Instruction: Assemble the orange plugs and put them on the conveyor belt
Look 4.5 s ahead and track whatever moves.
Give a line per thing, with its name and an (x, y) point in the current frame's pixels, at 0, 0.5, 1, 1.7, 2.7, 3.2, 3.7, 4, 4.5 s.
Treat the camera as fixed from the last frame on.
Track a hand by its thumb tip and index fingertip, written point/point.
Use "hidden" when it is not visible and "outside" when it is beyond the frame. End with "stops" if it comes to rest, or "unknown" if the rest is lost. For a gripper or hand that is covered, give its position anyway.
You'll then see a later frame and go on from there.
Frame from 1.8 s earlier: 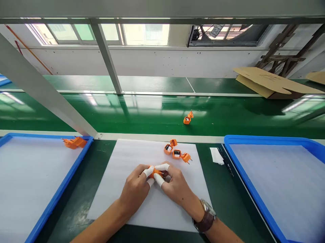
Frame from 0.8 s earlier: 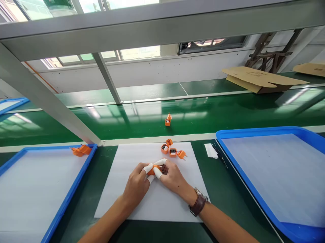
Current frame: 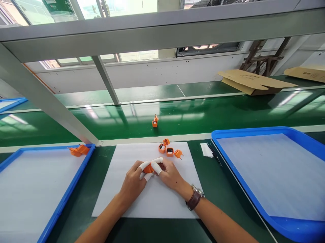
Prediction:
orange plug: (149, 169) (60, 146) (66, 157) stops
orange plug: (155, 122) (155, 122) (155, 122) (134, 122) (145, 168) stops
left hand: (148, 172)/(151, 163) (69, 151)/(59, 145) (62, 160)/(53, 151) (139, 127)/(134, 123) (145, 173)/(146, 162) (144, 176)/(147, 162) (145, 176)/(147, 166) stops
right hand: (153, 164)/(151, 166) (151, 170)/(148, 166) (152, 173)/(146, 170) (155, 171)/(149, 171) (152, 171)/(150, 164) (152, 173)/(149, 167) (151, 175)/(147, 169) stops

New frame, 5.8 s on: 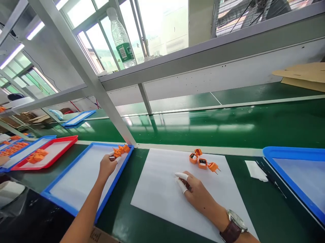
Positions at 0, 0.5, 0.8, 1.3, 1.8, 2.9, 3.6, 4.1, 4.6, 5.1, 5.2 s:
orange plug: (195, 157) (195, 157) (195, 157) (180, 157) (177, 173) (179, 171) (180, 172) (178, 170) (177, 168) (155, 152) (142, 150)
left hand: (121, 157)/(116, 153) (137, 155)/(136, 150) (190, 166)/(190, 152) (183, 169)/(182, 158) (173, 175)/(179, 170) (178, 177)/(180, 167) (176, 178)/(180, 172) (177, 178)/(180, 174) (178, 177)/(178, 167) (154, 153)/(155, 153) (142, 151)/(140, 148)
right hand: (181, 182)/(174, 176) (182, 183)/(174, 178) (181, 182)/(178, 186) (186, 174)/(180, 171) (180, 178)/(180, 172) (184, 176)/(182, 170) (184, 177)/(181, 172) (183, 178)/(180, 173) (186, 168)/(181, 171) (185, 172)/(181, 174) (184, 173)/(180, 174)

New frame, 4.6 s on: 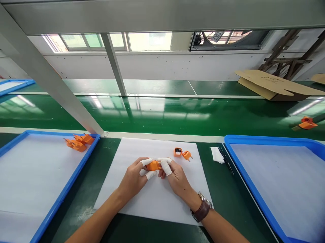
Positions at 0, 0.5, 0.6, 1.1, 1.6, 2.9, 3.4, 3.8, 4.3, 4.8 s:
orange plug: (154, 165) (127, 149) (107, 146) (67, 153) (69, 161) (110, 161) (153, 174) (152, 173) (151, 172) (148, 166)
left hand: (153, 171)/(154, 161) (125, 148)/(127, 146) (108, 145)/(107, 141) (69, 161)/(65, 156) (162, 163)/(166, 154) (113, 167)/(109, 154) (147, 177)/(151, 168) (148, 178)/(152, 171) (147, 176)/(153, 171) (148, 173)/(149, 162)
right hand: (163, 162)/(157, 164) (161, 166)/(156, 167) (160, 168)/(156, 168) (156, 172)/(153, 168) (160, 173)/(155, 174) (157, 175)/(154, 169) (157, 175)/(153, 169) (157, 176)/(153, 170) (155, 174)/(152, 171) (163, 162)/(156, 166)

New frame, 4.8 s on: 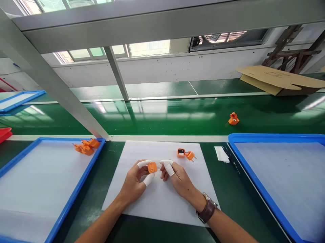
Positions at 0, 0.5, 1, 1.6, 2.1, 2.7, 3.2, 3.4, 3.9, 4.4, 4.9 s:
orange plug: (152, 167) (94, 149) (80, 155) stops
orange plug: (234, 119) (234, 119) (234, 119) (234, 119) (214, 116) (213, 124) (165, 174) (157, 171) (155, 166) (154, 169) (157, 171)
left hand: (152, 174)/(153, 164) (97, 154)/(91, 147) (78, 163)/(69, 155) (185, 150)/(190, 141) (208, 124)/(203, 114) (194, 127)/(191, 120) (155, 172)/(158, 160) (152, 171)/(154, 159) (153, 174)/(152, 159) (153, 174)/(155, 164) (156, 175)/(157, 168)
right hand: (166, 162)/(159, 167) (161, 171)/(157, 171) (159, 175)/(154, 173) (161, 178)/(156, 178) (158, 180)/(156, 176) (161, 176)/(159, 176) (166, 161)/(160, 163) (160, 173)/(158, 165) (160, 172)/(160, 163) (160, 171)/(160, 164) (161, 173)/(158, 169)

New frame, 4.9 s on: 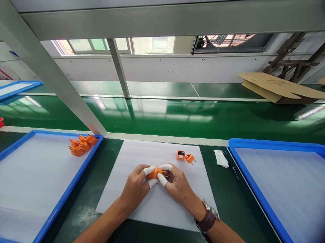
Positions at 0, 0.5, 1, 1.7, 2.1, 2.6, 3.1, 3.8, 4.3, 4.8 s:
orange plug: (185, 157) (185, 157) (185, 157) (185, 157) (185, 157) (185, 157) (185, 157) (183, 153) (163, 163) (158, 170)
orange plug: (157, 173) (156, 174) (157, 174) (153, 166) (135, 153) (54, 148) (72, 142) hidden hidden hidden
left hand: (154, 176)/(157, 169) (155, 176)/(157, 170) (155, 177)/(158, 170) (153, 172)/(152, 163) (137, 159)/(133, 150) (65, 144)/(62, 145) (59, 138)/(53, 133) (183, 159)/(186, 150) (163, 177)/(162, 158) (152, 175)/(161, 162)
right hand: (160, 175)/(157, 170) (160, 175)/(156, 171) (160, 174)/(158, 171) (168, 164)/(160, 166) (159, 184)/(153, 180) (159, 182)/(153, 178) (159, 182)/(153, 179) (152, 191)/(155, 190) (176, 153)/(165, 164) (162, 175)/(158, 167)

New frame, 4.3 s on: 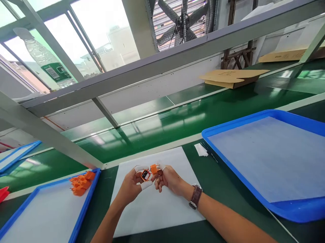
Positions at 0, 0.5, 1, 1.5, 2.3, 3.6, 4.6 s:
orange plug: (149, 173) (146, 180) (147, 178) (149, 178) (150, 178) (131, 169) (65, 194)
left hand: (151, 184)/(148, 169) (144, 187)/(147, 173) (145, 178)/(146, 173) (146, 184)/(148, 172) (144, 184)/(149, 173) (131, 170)/(133, 168) (63, 195)/(53, 192)
right hand: (157, 160)/(151, 173) (149, 182)/(145, 177) (149, 183)/(148, 179) (152, 179)/(150, 175) (153, 180)/(151, 176) (153, 181)/(149, 182) (155, 187)/(152, 192)

